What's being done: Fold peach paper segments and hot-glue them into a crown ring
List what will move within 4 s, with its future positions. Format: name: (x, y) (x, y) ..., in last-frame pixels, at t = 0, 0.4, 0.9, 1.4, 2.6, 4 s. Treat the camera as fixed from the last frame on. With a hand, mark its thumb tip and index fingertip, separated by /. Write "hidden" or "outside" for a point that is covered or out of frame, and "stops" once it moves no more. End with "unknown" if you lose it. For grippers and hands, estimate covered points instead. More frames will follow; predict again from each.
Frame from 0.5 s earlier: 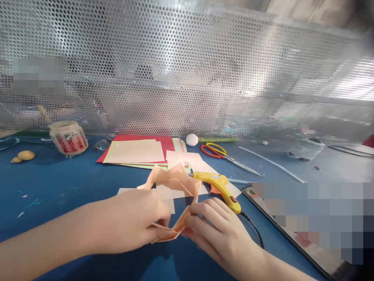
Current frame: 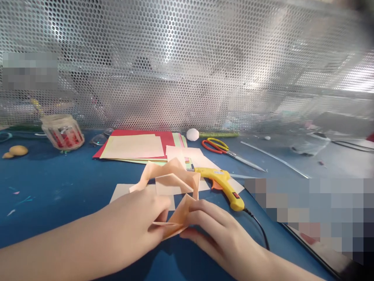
peach folded paper crown ring: (168, 197) (168, 197) (170, 200) (163, 199) (165, 203) (171, 177)
yellow hot glue gun: (221, 181) (221, 181) (221, 181) (221, 181) (218, 178) (269, 164)
left hand: (173, 223)/(157, 232) (175, 223)/(155, 235) (181, 227)/(178, 222) (172, 232)/(173, 256) (168, 235)/(175, 251) (153, 203)/(161, 212)
right hand: (186, 230)/(183, 228) (188, 222)/(191, 231) (188, 225)/(187, 230) (185, 226)/(186, 221) (224, 194)/(233, 201) (246, 185)/(250, 184)

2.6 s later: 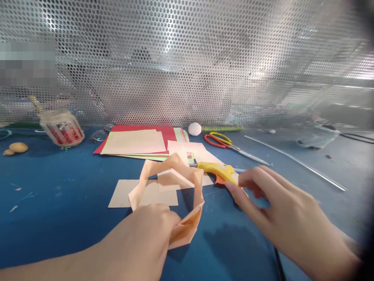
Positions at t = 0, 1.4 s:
peach folded paper crown ring: (168, 199) (173, 172)
yellow hot glue gun: (223, 173) (281, 157)
left hand: (172, 231)/(179, 248) (155, 199)/(164, 208)
right hand: (231, 190)/(240, 197) (255, 179)/(260, 178)

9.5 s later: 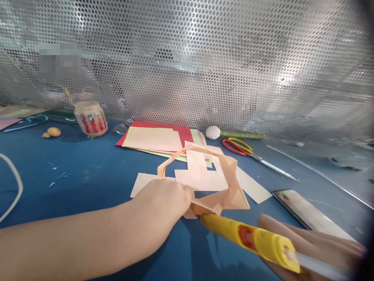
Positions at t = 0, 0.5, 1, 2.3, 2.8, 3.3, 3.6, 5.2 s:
yellow hot glue gun: hidden hidden hidden (242, 217) (240, 219) (241, 217) (239, 216) (251, 211)

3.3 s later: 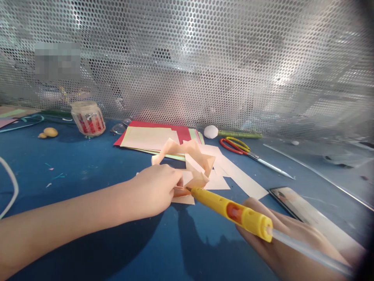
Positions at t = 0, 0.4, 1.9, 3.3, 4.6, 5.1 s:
peach folded paper crown ring: (183, 169) (184, 169) (184, 169) (184, 168) (209, 197) (209, 197)
yellow hot glue gun: (237, 212) (235, 212) (246, 206) hidden (268, 181) (268, 181)
left hand: (171, 190)/(176, 195) (176, 190)/(175, 194) (180, 192)/(175, 194) (174, 188)/(176, 196) (202, 219)/(203, 243) (198, 233)/(210, 237)
right hand: (249, 219)/(253, 235) (245, 219)/(247, 232) (249, 216)/(260, 238) unknown

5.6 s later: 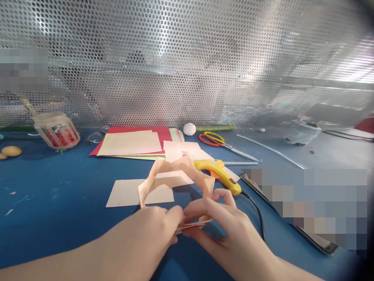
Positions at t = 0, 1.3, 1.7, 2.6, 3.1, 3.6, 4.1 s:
peach folded paper crown ring: (176, 194) (178, 195) (169, 192) (161, 207) (159, 210) (153, 203) (149, 204)
yellow hot glue gun: (218, 172) (218, 172) (218, 172) (218, 172) (213, 170) (213, 171) (223, 156)
left hand: (184, 218)/(176, 241) (167, 242)/(186, 216) (147, 234)/(147, 226) (155, 250)/(148, 257) (170, 240)/(160, 262) (158, 234)/(155, 247) (161, 237)/(161, 241)
right hand: (188, 221)/(189, 221) (191, 225)/(187, 201) (197, 209)/(192, 193) (200, 208)/(199, 201) (212, 179)/(223, 177) (216, 178)/(219, 175) (224, 170)/(228, 164)

